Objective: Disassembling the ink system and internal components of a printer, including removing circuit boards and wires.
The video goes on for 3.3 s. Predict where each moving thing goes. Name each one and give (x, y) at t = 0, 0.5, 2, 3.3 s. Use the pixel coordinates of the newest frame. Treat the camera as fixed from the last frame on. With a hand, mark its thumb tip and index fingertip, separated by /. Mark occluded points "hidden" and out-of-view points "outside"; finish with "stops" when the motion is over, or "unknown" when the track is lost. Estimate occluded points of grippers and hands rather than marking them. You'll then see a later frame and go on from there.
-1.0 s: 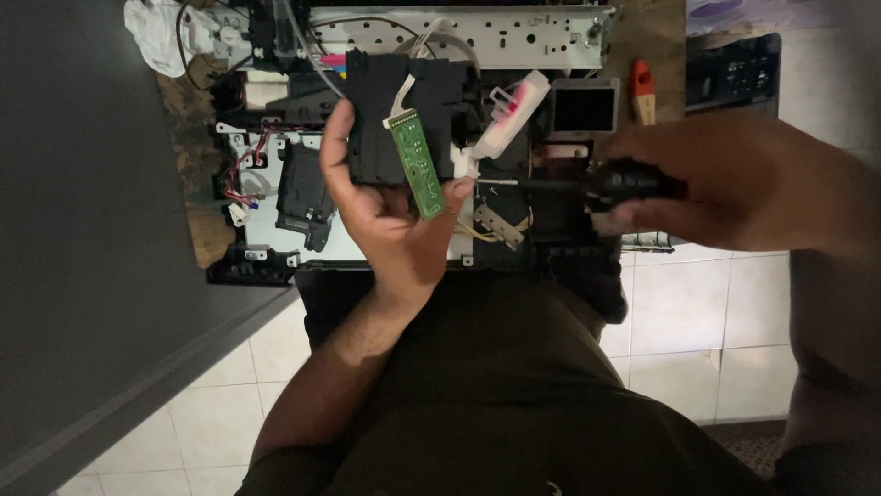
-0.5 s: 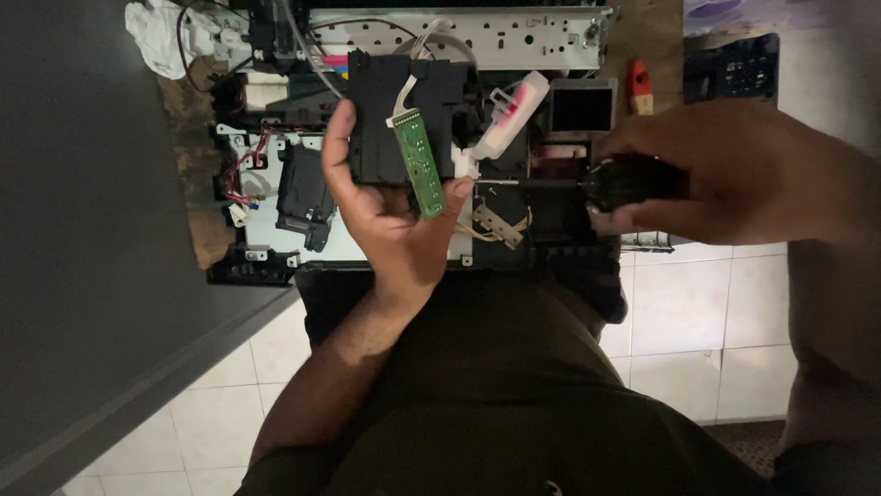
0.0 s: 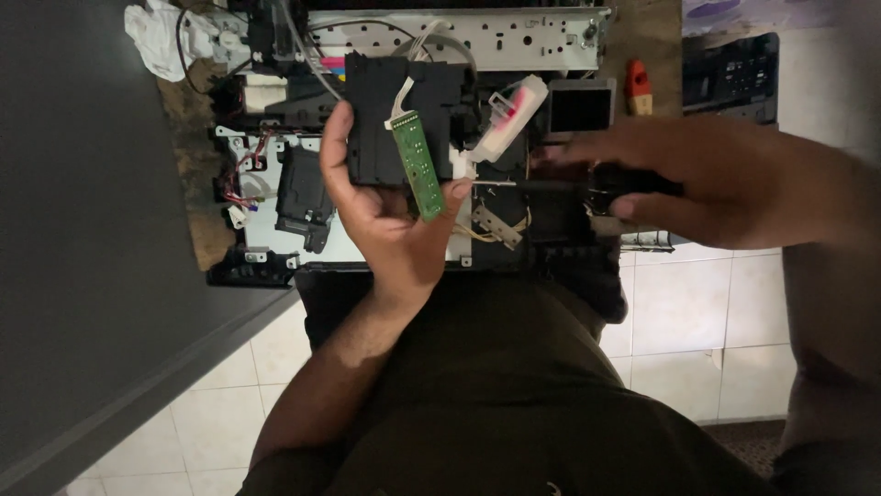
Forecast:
black-handled screwdriver: (589, 185) (589, 190) (617, 83) (603, 86)
right hand: (615, 210)/(563, 165) (615, 215)/(553, 182) (627, 88)/(651, 55) (512, 182)/(512, 191)

